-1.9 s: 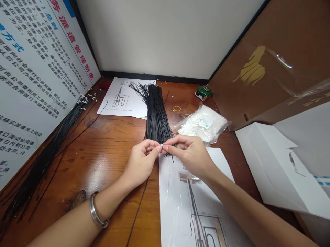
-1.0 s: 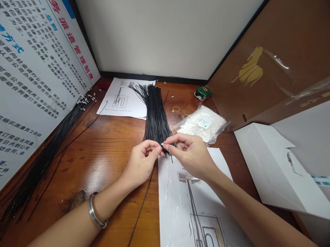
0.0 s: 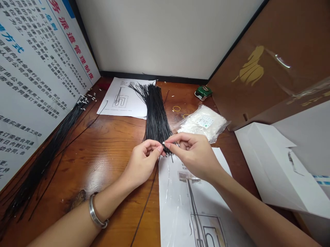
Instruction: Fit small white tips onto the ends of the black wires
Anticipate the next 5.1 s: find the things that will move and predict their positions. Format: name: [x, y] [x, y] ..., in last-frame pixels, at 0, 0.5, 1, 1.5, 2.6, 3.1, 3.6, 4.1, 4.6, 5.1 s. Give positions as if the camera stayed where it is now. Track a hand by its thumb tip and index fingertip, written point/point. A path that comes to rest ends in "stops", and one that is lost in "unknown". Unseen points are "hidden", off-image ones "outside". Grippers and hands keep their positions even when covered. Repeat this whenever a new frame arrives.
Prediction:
thin black wire: [148, 195] [145, 195] [141, 195] [135, 197] hidden hidden hidden hidden hidden hidden
thin black wire: hidden hidden hidden hidden [174, 158] [194, 191] [150, 183] [146, 194] [155, 197] [149, 196]
left hand: [162, 147]/[164, 150] [162, 146]/[163, 150] [161, 147]/[164, 151] [161, 144]/[165, 147] [170, 145]/[172, 158] [173, 159]/[169, 175] [163, 142]/[162, 158] [163, 156]/[158, 170] [165, 150]/[160, 165] [166, 152]/[164, 164]
right hand: [167, 144]/[166, 147] [165, 145]/[165, 149] [166, 146]/[165, 150] [189, 129]/[186, 130] [186, 174]/[188, 179] [172, 152]/[164, 154] [158, 177]/[153, 178] [168, 144]/[160, 137] [172, 155]/[157, 142] [178, 161]/[162, 147]

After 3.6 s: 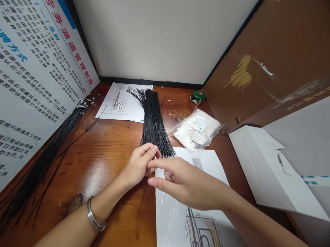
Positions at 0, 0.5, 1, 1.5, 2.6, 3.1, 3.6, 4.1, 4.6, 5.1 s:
thin black wire: [146, 185] [142, 196] [151, 198] [144, 198] [130, 197] [132, 198] [139, 197] [135, 197] [133, 196] [139, 196]
small white tip: hidden hidden hidden hidden [193, 131] [166, 139] [160, 146] [162, 143] [161, 144] [158, 145]
left hand: [158, 145]/[157, 160] [158, 159]/[154, 172] [160, 152]/[156, 167] [161, 154]/[159, 166] [158, 152]/[162, 163] [161, 155]/[163, 166] [161, 149]/[162, 158] [162, 150]/[166, 152] [162, 150]/[163, 153] [160, 148]/[161, 154]
right hand: [152, 179]/[148, 180] [163, 147]/[156, 140] [166, 157]/[153, 145] [172, 163]/[157, 150] [197, 133]/[194, 135] [167, 141]/[165, 141] [162, 147]/[160, 148] [163, 145]/[160, 143] [162, 146]/[160, 144] [160, 146]/[156, 146]

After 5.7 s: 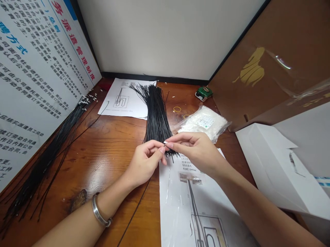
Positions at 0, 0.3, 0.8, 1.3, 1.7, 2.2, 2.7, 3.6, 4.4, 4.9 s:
thin black wire: [142, 196] [141, 196] [144, 196] [144, 196] [136, 197] [135, 197] [137, 198] [130, 200] stops

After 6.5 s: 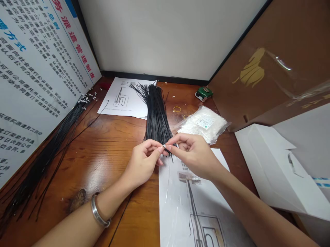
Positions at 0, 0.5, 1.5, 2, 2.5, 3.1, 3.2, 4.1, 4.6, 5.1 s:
thin black wire: hidden hidden hidden hidden hidden hidden hidden [151, 178] [141, 194] [137, 192]
left hand: [163, 149]/[164, 152] [166, 148]/[165, 152] [165, 147]/[164, 152] [165, 147]/[168, 147] [92, 111]/[97, 108] [161, 122]/[158, 125] [160, 120]/[158, 125] [153, 142]/[160, 152] [158, 150]/[161, 145] [156, 151]/[158, 148]
right hand: [167, 146]/[167, 151] [167, 147]/[167, 151] [168, 145]/[167, 149] [188, 128]/[186, 127] [184, 148]/[178, 146] [182, 149]/[180, 147] [181, 148]/[180, 147] [159, 174]/[145, 175] [209, 136]/[201, 137] [201, 134]/[197, 136]

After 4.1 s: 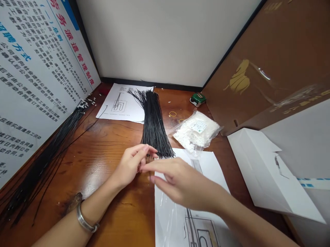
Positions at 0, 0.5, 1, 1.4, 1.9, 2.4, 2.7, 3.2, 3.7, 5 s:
thin black wire: [146, 180] [137, 196] [133, 194] [136, 194] [140, 195] [137, 196] [138, 197] [138, 195] [139, 195] [151, 196]
small white tip: hidden hidden hidden hidden hidden [190, 129] [164, 142] [145, 174] [157, 148] [157, 151]
left hand: [148, 146]/[155, 155] [153, 153]/[156, 149] [151, 154]/[153, 151] [154, 155]/[156, 154] [156, 157]/[157, 158] [156, 153]/[156, 160] [158, 157]/[156, 164] [156, 150]/[156, 153] [159, 151]/[159, 156] [159, 155]/[159, 164]
right hand: [154, 176]/[141, 177] [202, 140]/[195, 141] [194, 138]/[191, 140] [194, 138]/[191, 140] [194, 138]/[190, 140] [191, 132]/[190, 135] [165, 144]/[165, 147] [150, 175]/[150, 182] [159, 149]/[158, 151] [159, 151]/[158, 154]

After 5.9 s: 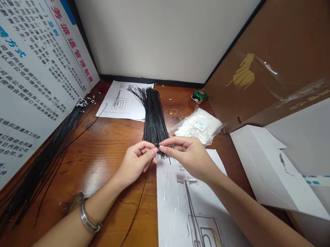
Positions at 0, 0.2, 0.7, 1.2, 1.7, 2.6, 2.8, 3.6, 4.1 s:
thin black wire: [141, 196] [134, 197] [132, 198] [127, 198] [126, 199] [125, 200] [125, 201] [124, 202] [128, 201]
right hand: [160, 148]/[158, 148] [160, 148]/[159, 148] [160, 147]/[159, 149] [159, 146]/[156, 151] [159, 148]/[157, 153] [161, 148]/[159, 145] [160, 148]/[159, 151] [161, 152]/[161, 157] [162, 149]/[161, 153]

